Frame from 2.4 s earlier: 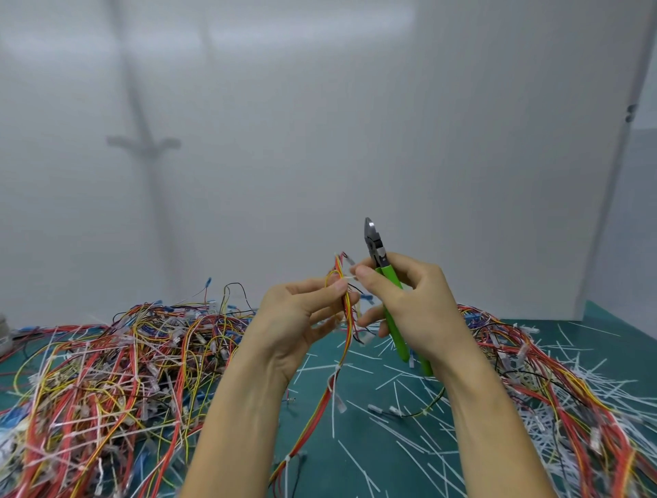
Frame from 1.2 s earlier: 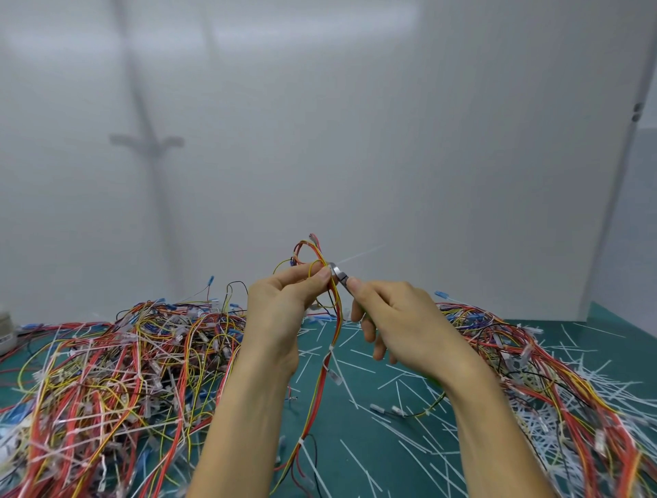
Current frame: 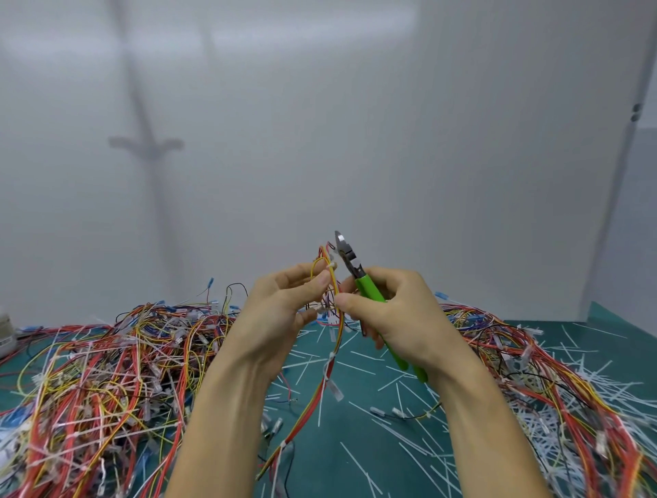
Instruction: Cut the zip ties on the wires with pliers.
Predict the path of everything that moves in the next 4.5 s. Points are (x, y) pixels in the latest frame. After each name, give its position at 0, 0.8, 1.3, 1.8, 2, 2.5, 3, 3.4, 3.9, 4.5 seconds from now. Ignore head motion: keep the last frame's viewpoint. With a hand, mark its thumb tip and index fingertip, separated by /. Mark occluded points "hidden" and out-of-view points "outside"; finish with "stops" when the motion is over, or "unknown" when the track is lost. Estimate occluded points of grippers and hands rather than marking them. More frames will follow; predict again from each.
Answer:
green-handled cutting pliers: (365, 285) (443, 254) (442, 252) (401, 272) (392, 271) (403, 270) (377, 278) (363, 274) (349, 280) (350, 284)
multicolored wire harness: (340, 329) (407, 301) (408, 296) (382, 314) (373, 314) (380, 312) (355, 325) (338, 321) (330, 319) (329, 322)
left hand: (334, 278)/(341, 269) (368, 349)/(361, 363) (347, 319)/(343, 336) (320, 262)/(335, 253) (332, 264)/(350, 260) (350, 275)/(350, 282) (350, 271)/(357, 280) (332, 261)/(337, 263) (329, 266)/(341, 259) (331, 271)/(340, 273)
right hand: (332, 294)/(338, 299) (410, 245)/(404, 249) (410, 241)/(402, 248) (370, 267)/(371, 272) (360, 268)/(360, 269) (369, 270)/(371, 275) (346, 264)/(343, 283) (366, 273)/(371, 309) (360, 279)/(358, 317) (353, 285)/(364, 328)

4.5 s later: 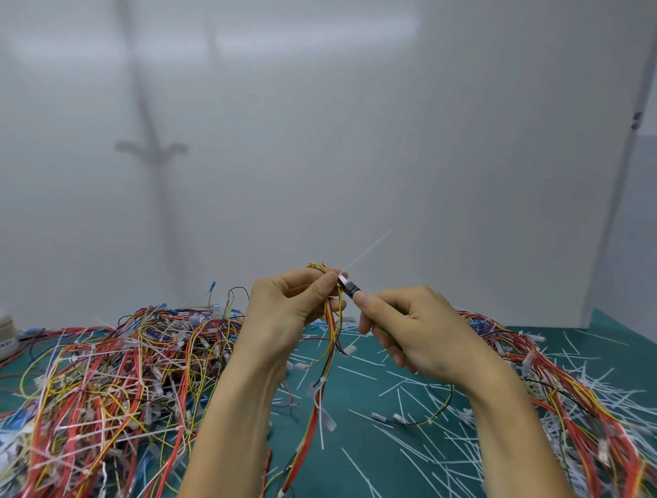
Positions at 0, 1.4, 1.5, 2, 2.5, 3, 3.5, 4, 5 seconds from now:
green-handled cutting pliers: (352, 290) (411, 270) (412, 270) (402, 271) (357, 293) (347, 290) (353, 275) (355, 296) (418, 267)
multicolored wire harness: (332, 327) (379, 297) (379, 297) (362, 297) (319, 267) (319, 264) (316, 267) (323, 269) (377, 274)
left hand: (333, 276)/(343, 278) (376, 318)/(375, 324) (373, 325)/(378, 322) (360, 318)/(372, 312) (329, 282)/(331, 279) (331, 278)/(332, 276) (328, 281)/(329, 280) (333, 283)/(335, 270) (367, 324)/(384, 326)
right hand: (356, 290)/(366, 333) (381, 266)/(377, 267) (381, 264)/(379, 266) (372, 259)/(369, 272) (357, 293)/(370, 323) (348, 290)/(365, 324) (352, 278)/(360, 319) (315, 311)/(339, 306) (370, 270)/(398, 265)

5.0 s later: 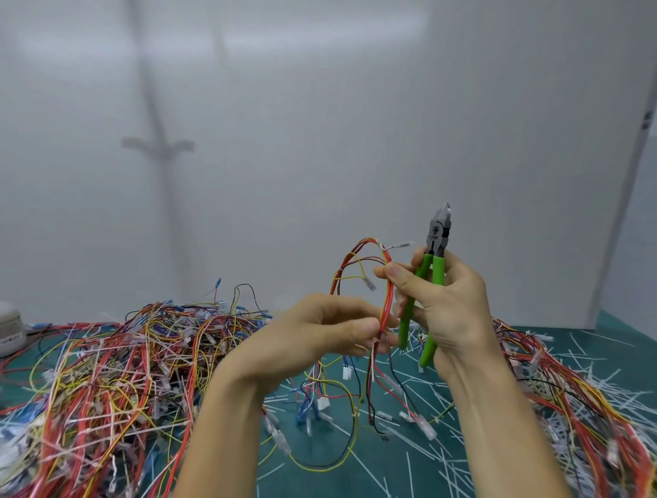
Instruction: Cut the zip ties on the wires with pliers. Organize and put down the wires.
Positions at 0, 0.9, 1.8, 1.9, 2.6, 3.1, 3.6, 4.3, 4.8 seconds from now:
green-handled cutting pliers: (432, 265) (379, 275) (358, 288) (358, 289) (367, 374) (425, 403) (378, 404) stops
multicolored wire harness: (387, 272) (317, 258) (317, 257) (316, 258) (287, 279) (298, 352) (333, 314) (396, 354) (355, 343)
left hand: (377, 322)/(394, 324) (338, 270)/(341, 271) (342, 269)/(342, 270) (342, 271)/(342, 270) (290, 308)/(302, 284) (310, 264)/(309, 290) (339, 296)/(356, 274) (342, 363)/(374, 357) (335, 275)/(343, 272)
right hand: (380, 268)/(409, 263) (385, 275)/(392, 319) (359, 281)/(379, 332) (358, 283)/(378, 335) (363, 366)/(384, 364) (353, 388)/(375, 374) (368, 291)/(337, 309) (386, 274)/(361, 287) (349, 368)/(331, 368)

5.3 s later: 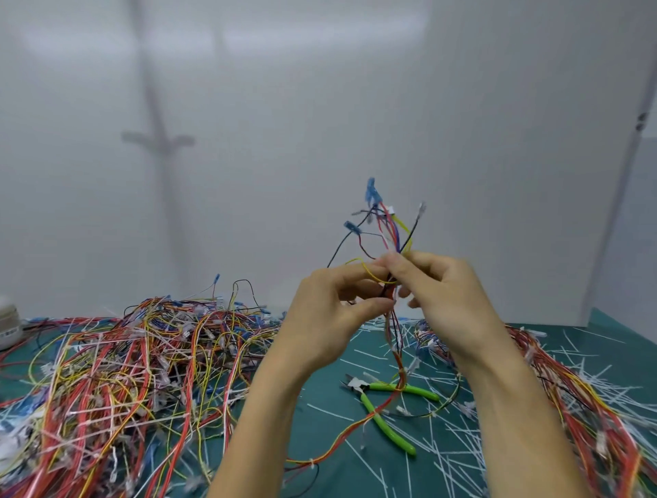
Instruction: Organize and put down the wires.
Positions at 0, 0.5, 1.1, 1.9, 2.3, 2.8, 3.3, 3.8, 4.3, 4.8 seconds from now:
multicolored wire harness: (393, 334) (443, 307) (482, 303) (496, 304) (465, 300) (438, 304) (426, 303) (416, 308) (386, 324) (344, 306)
left hand: (389, 300)/(399, 275) (350, 314)/(351, 303) (323, 281)/(329, 295) (305, 306)/(310, 314) (340, 274)/(349, 286) (387, 293)/(397, 287) (346, 279)/(351, 262) (356, 262)/(362, 249) (399, 289)/(400, 279) (335, 258)/(340, 248)
right hand: (387, 250)/(370, 265) (443, 221)/(421, 234) (502, 207)/(481, 220) (502, 202)/(470, 224) (453, 214)/(426, 234) (448, 230)/(416, 222) (444, 232)/(418, 228) (429, 242)/(398, 233) (389, 248)/(390, 245) (382, 266)/(374, 264)

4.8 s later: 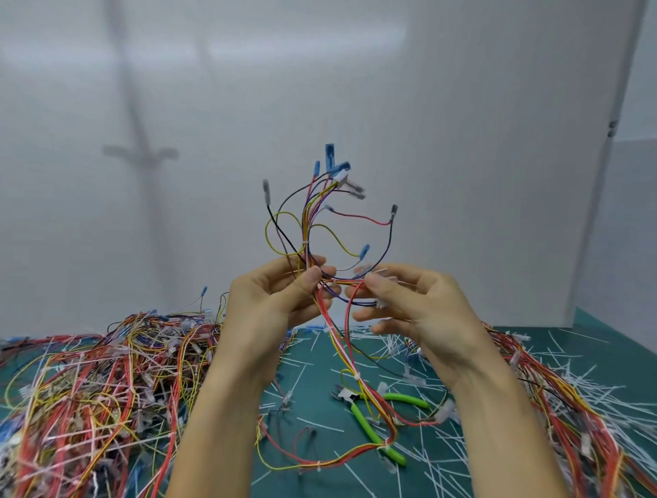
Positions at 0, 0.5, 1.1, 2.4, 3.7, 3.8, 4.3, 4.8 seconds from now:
multicolored wire harness: (328, 318) (330, 317) (333, 314) (408, 290) (456, 326) (461, 329) (457, 329) (432, 287)
left hand: (319, 271)/(323, 260) (317, 271)/(327, 259) (318, 263)/(323, 247) (343, 316)/(343, 344) (357, 447)/(373, 425) (393, 447)/(408, 434) (422, 408)/(420, 404) (377, 320)/(376, 320)
right hand: (366, 277)/(357, 275) (376, 266)/(358, 275) (336, 305)/(325, 309) (440, 242)/(431, 240) (494, 240)/(493, 235) (497, 238)/(500, 232) (501, 231)/(500, 225) (488, 231)/(487, 230)

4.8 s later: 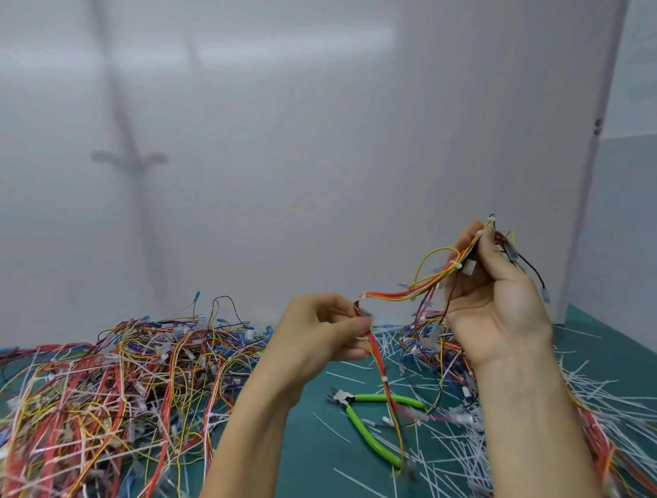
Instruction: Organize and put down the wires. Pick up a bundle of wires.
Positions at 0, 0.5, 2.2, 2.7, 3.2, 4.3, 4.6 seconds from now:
multicolored wire harness: (422, 287) (384, 266) hidden (538, 370) (538, 370) hidden hidden
multicolored wire harness: hidden hidden hidden hidden hidden (364, 303) (421, 296)
left hand: (369, 322)/(368, 322) (315, 273)/(315, 271) unknown
right hand: (477, 231)/(475, 229) (444, 239)/(449, 237) (460, 207)/(437, 204) (399, 255)/(381, 261) (387, 271)/(372, 272) (369, 266)/(357, 282) (442, 244)/(428, 249)

